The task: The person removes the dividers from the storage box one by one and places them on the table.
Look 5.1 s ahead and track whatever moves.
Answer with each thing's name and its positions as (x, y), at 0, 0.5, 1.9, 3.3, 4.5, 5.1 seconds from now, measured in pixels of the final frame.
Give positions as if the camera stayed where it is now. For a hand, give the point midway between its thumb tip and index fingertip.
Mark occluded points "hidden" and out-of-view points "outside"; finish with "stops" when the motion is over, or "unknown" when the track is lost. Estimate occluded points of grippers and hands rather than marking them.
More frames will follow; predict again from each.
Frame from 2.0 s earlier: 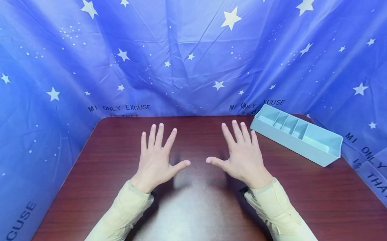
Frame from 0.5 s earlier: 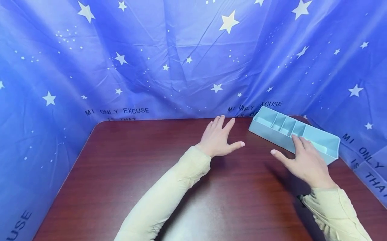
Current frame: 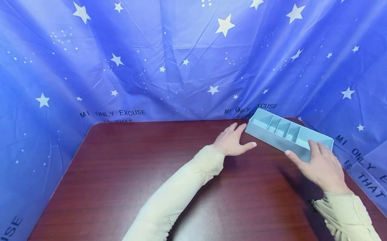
light blue storage box: (289, 136) (288, 136) (290, 138) (289, 143) (274, 141) (268, 141)
light blue plastic divider: (294, 132) (293, 132) (294, 133) (293, 139) (278, 137) (272, 137)
left hand: (256, 133) (257, 128) (259, 124) (255, 129) (242, 129) (237, 129)
right hand: (306, 147) (324, 153) (330, 156) unknown

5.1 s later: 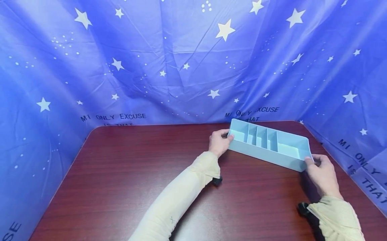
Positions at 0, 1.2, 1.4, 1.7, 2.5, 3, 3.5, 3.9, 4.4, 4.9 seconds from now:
light blue storage box: (270, 145) (257, 144) (256, 144) (253, 145) (249, 145) (246, 146) (242, 146) (239, 145) (235, 145) (229, 146)
light blue plastic divider: (273, 141) (261, 140) (260, 140) (258, 141) (255, 141) (252, 142) (248, 142) (245, 141) (240, 141) (235, 142)
left hand: (237, 132) (225, 136) (224, 136) (222, 137) (217, 138) (214, 139) (211, 140) (208, 140) (203, 141) (198, 143)
right hand: (316, 158) (302, 154) (300, 154) (298, 154) (294, 154) (291, 153) (287, 152) (284, 151) (278, 151) (273, 150)

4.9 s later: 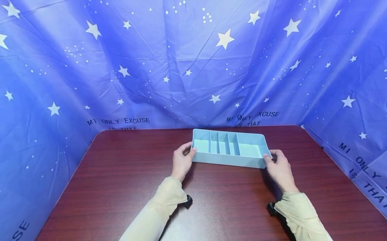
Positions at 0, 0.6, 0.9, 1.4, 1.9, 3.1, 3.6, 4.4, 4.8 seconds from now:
light blue storage box: (230, 149) (225, 150) (222, 149) (216, 150) (211, 151) (203, 153) (201, 154) (197, 155) (197, 155)
light blue plastic divider: (236, 145) (231, 145) (229, 146) (223, 146) (219, 146) (209, 149) (208, 150) (204, 151) (204, 151)
left hand: (200, 146) (194, 147) (191, 148) (186, 150) (180, 151) (170, 155) (168, 157) (164, 159) (164, 159)
right hand: (273, 153) (268, 153) (265, 153) (260, 152) (254, 152) (245, 154) (243, 155) (239, 156) (238, 156)

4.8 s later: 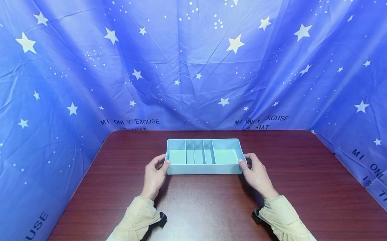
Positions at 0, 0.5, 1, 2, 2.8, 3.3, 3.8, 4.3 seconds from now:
right hand: (247, 158) (247, 158) (247, 158) (247, 158) (235, 150) (225, 149) (220, 148) (218, 145)

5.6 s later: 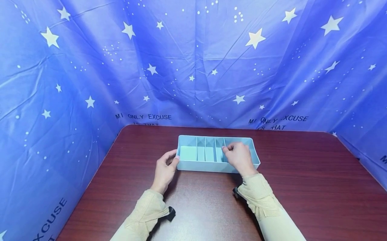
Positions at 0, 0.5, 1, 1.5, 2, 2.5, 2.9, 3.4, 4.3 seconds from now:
right hand: (229, 150) (229, 152) (228, 151) (229, 151) (230, 150) (230, 147) (231, 146) (233, 144) (236, 141)

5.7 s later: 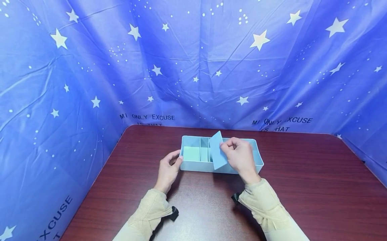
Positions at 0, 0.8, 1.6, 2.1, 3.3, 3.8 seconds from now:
light blue plastic divider: (218, 150) (209, 162) (202, 172) (195, 180) (189, 183) (189, 186)
right hand: (228, 147) (217, 157) (211, 167) (204, 173) (197, 180) (199, 183)

